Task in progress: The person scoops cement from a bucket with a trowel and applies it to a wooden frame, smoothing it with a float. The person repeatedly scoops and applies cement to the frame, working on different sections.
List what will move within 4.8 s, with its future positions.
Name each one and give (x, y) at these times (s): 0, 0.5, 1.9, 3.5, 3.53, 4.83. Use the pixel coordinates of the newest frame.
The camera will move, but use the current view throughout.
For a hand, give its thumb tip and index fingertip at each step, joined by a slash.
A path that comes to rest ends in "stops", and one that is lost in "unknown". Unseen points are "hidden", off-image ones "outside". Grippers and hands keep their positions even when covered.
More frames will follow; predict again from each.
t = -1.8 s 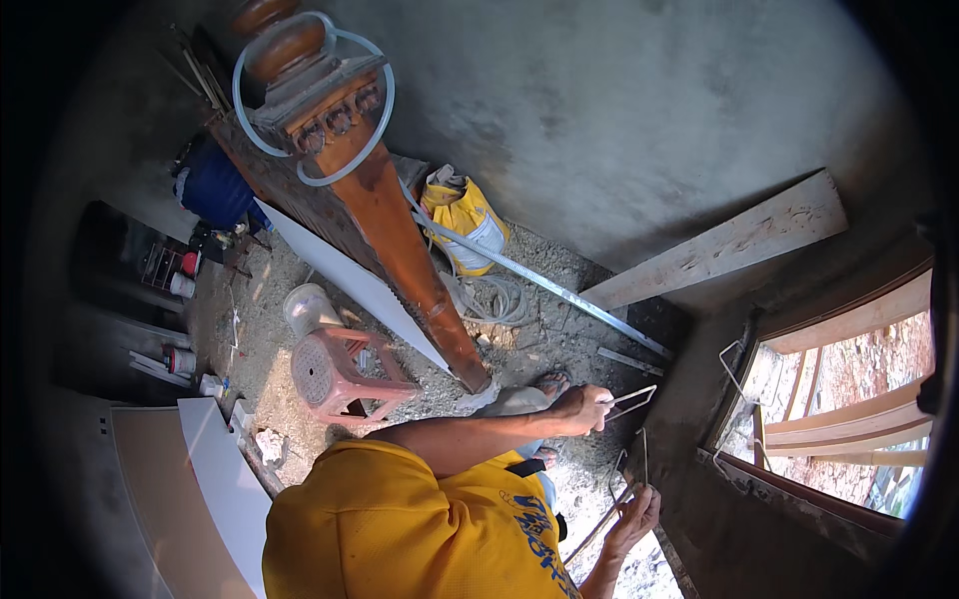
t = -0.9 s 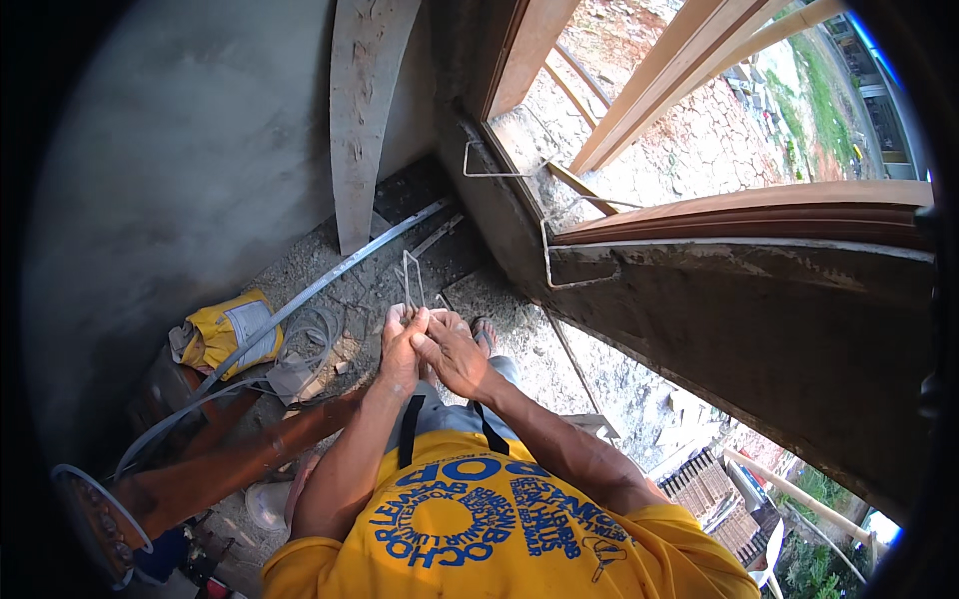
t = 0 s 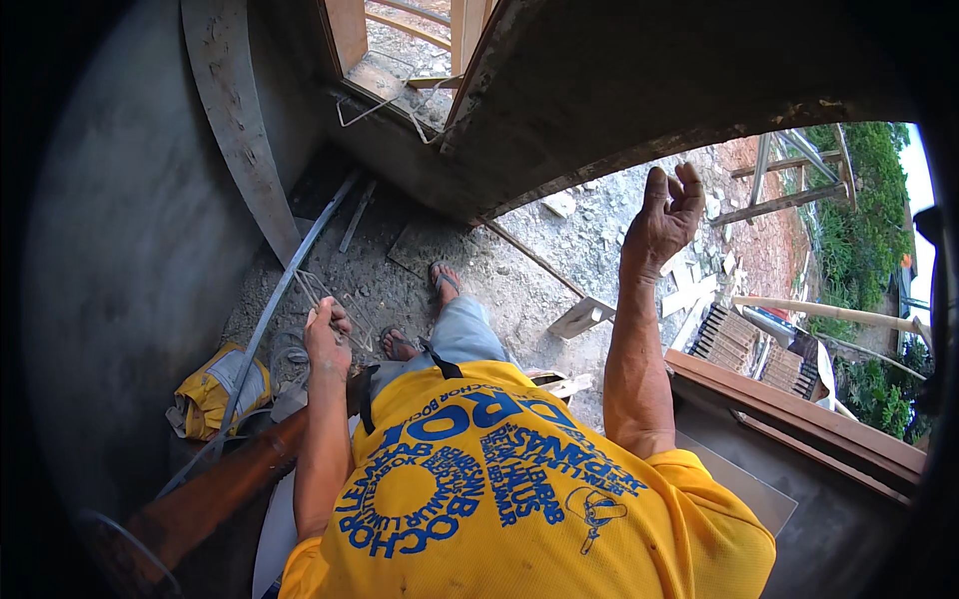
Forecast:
bunch of bent metal wire clamps: (321, 302) (302, 341) (300, 307) (295, 380) (292, 381) (303, 348)
long thin cement-stained strip: (644, 157) (674, 149) (652, 148) (470, 347) (466, 312) (247, 100)
left hand: (323, 300)/(328, 299) (304, 336)/(309, 336) (305, 311)/(309, 311) (309, 394)/(315, 394) (311, 396)/(317, 396) (310, 361)/(313, 363)
right hand: (656, 173)/(679, 168) (652, 133)/(681, 142) (661, 124)/(673, 140) unknown

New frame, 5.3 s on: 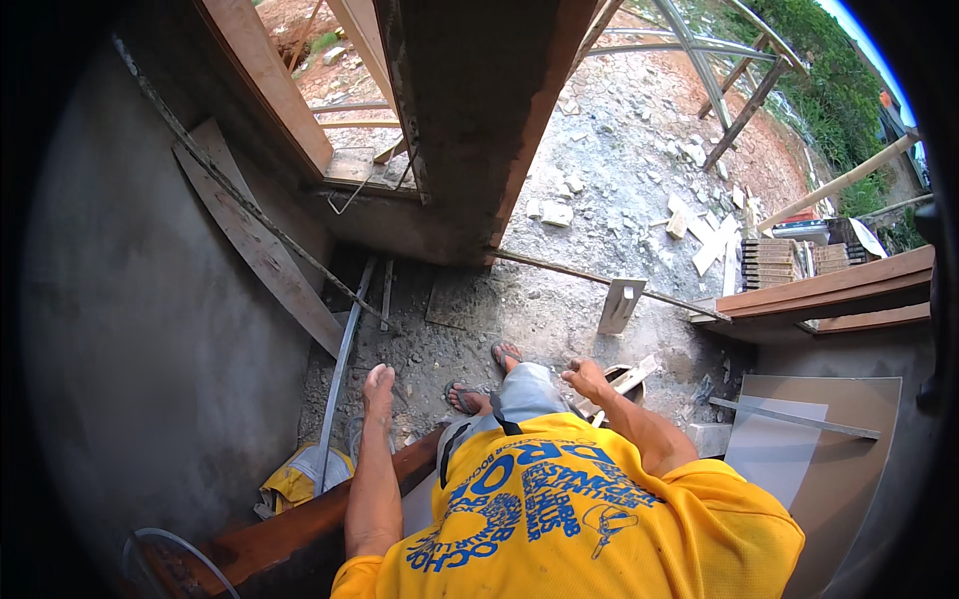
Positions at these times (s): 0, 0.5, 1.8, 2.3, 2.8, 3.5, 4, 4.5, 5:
wide wooden plastering float: (620, 305) (620, 305) (620, 305) (606, 324) (631, 233) (530, 28) outside outside hidden
left hand: (391, 369)/(382, 367) (430, 439)/(429, 438) (501, 455)/(467, 456) (507, 455)/(472, 462) (508, 397)/(481, 405) (445, 245)/(428, 248) (436, 188)/(422, 187) (425, 113)/(411, 114) (396, 80)/(388, 87)
right hand: (562, 375)/(567, 372) (573, 397)/(574, 400) (624, 356)/(624, 357) (609, 331)/(601, 327) (632, 280)/(622, 271) (557, 106)/(565, 82) outside outside unknown

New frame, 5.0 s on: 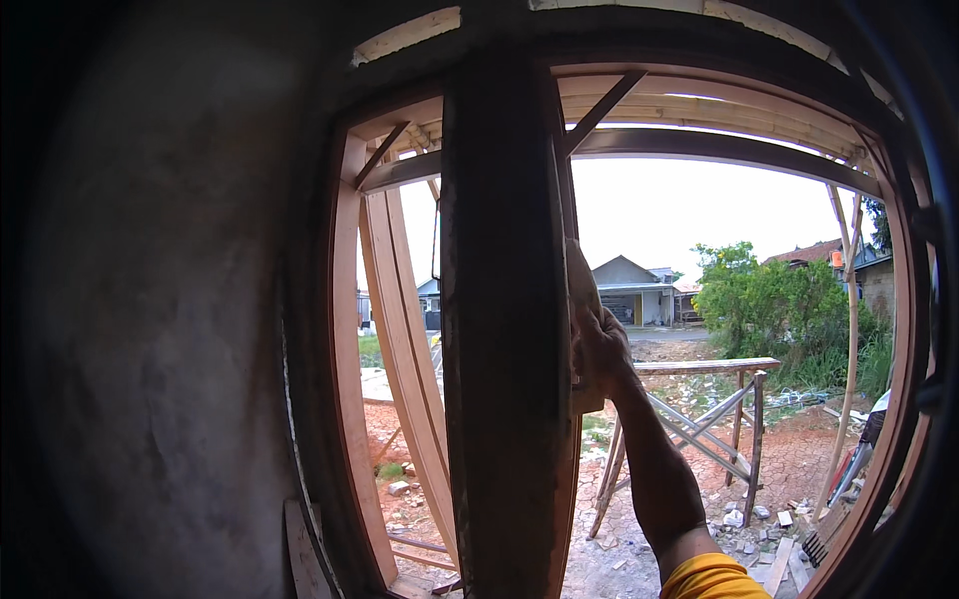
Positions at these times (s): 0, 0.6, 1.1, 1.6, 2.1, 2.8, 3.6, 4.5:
wide wooden plastering float: (581, 322) (587, 228) (566, 153) (567, 159) (586, 258) (583, 455) (592, 498) (589, 509)
left hand: (464, 545)/(457, 545) (455, 542)/(452, 548) (447, 543)/(445, 553) (450, 547)/(447, 558) (452, 588)/outside outside outside outside
right hand: (581, 307)/(578, 321) (582, 192)/(576, 214) (571, 129)/(564, 148) (567, 138)/(561, 162) (583, 218)/(579, 242) (584, 413)/(585, 421) (602, 490)/(596, 489) (585, 492)/(590, 484)

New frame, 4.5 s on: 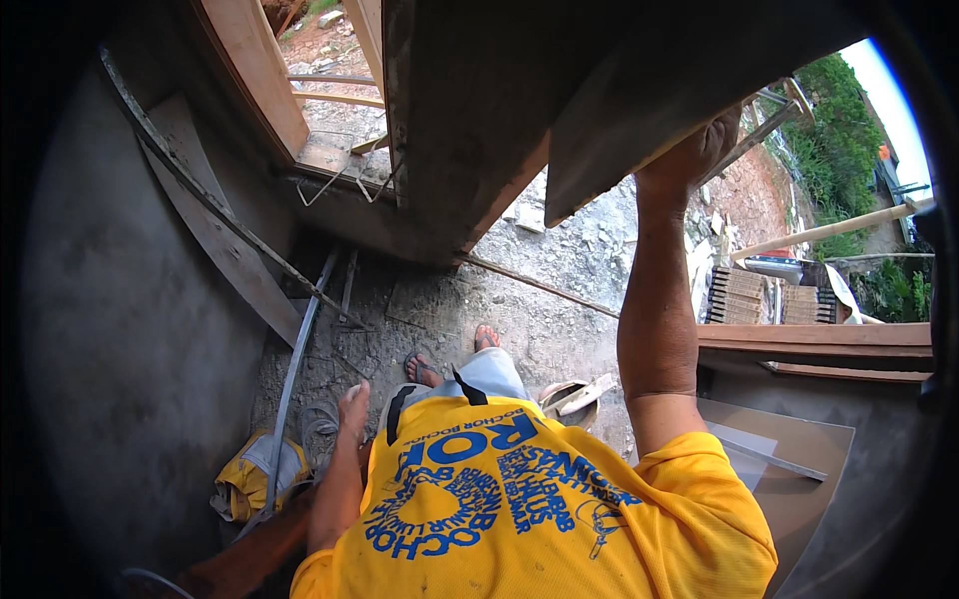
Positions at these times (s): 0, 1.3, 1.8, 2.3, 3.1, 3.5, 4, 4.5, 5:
wide wooden plastering float: (659, 97) (553, 347) (478, 335) (469, 324) (472, 327) (481, 327) (489, 332) (512, 341) (492, 339)
left hand: (363, 382)/(368, 388) (411, 439)/(410, 446) (398, 440)/(392, 440) (380, 465)/(376, 467) (374, 441)/(372, 443) (372, 424)/(372, 424) (372, 415)/(372, 415) stops
right hand: (695, 73)/(695, 62) (571, 350)/(571, 356) (483, 313)/(480, 326) (474, 301)/(469, 314) (480, 305)/(474, 319) (490, 307)/(481, 320) (500, 312)/(487, 322) (532, 330)/(521, 333) (508, 334)/(500, 341)

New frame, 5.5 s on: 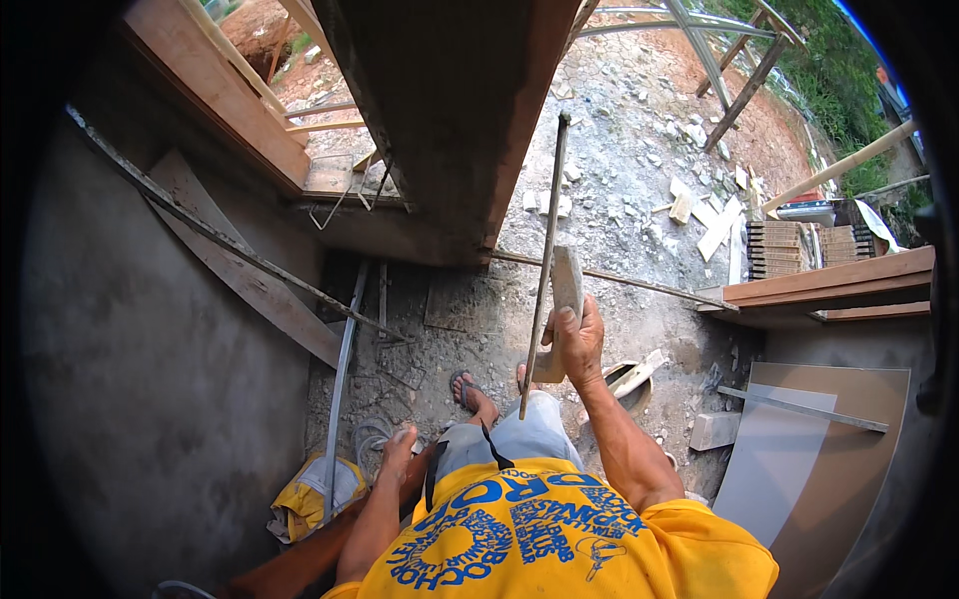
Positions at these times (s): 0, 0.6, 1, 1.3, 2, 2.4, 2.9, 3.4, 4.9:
wide wooden plastering float: (551, 285) (547, 175) (541, 284) (508, 350) (499, 390) (507, 388) (523, 380) (520, 386) (418, 405)
pointed metal trowel: hidden hidden (606, 416) (606, 416) (606, 416) (606, 416) (606, 416) (611, 404) (507, 254)
left hand: (414, 428)/(417, 433) (419, 437)/(416, 439) (453, 426)/(448, 416) (493, 376)/(483, 359) (500, 400)/(477, 386) (511, 398)/(487, 387) (523, 392)/(511, 387) (519, 397)/(506, 393) (429, 446)/(412, 438)
right hand: (564, 308)/(558, 302) (548, 221)/(532, 205) (534, 309)/(538, 316) (492, 367)/(497, 378) (617, 402)/(628, 408) (629, 389)/(631, 391) (637, 402)/(649, 400) (590, 424)/(590, 433) (509, 255)/(509, 272)

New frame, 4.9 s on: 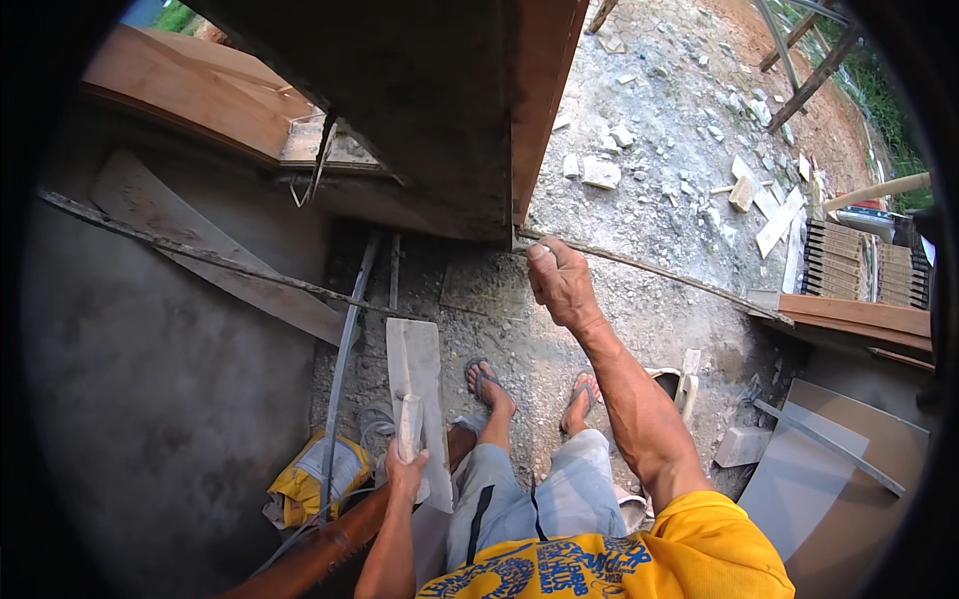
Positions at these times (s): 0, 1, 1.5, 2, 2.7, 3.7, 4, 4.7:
wide wooden plastering float: (417, 407) (416, 383) (379, 370) (413, 362) (399, 345) (403, 309) (399, 302) (400, 275)
pointed metal trowel: (526, 252) (542, 276) (608, 400) (647, 424) (526, 325) (491, 256) (489, 255) (671, 345)
left hand: (425, 456)/(408, 443) (430, 428)/(407, 416) (411, 408)/(392, 400) (461, 397)/(435, 388) (439, 360)/(411, 356) (427, 316)/(402, 312) (425, 308)/(400, 304) (397, 273)/(373, 288)
right hand: (530, 250)/(530, 269) (563, 312)/(576, 305) (617, 449)/(637, 435) (681, 474)/(679, 464) (549, 330)/(561, 329) (504, 256)/(510, 256) (507, 259)/(515, 256) (670, 383)/(680, 374)

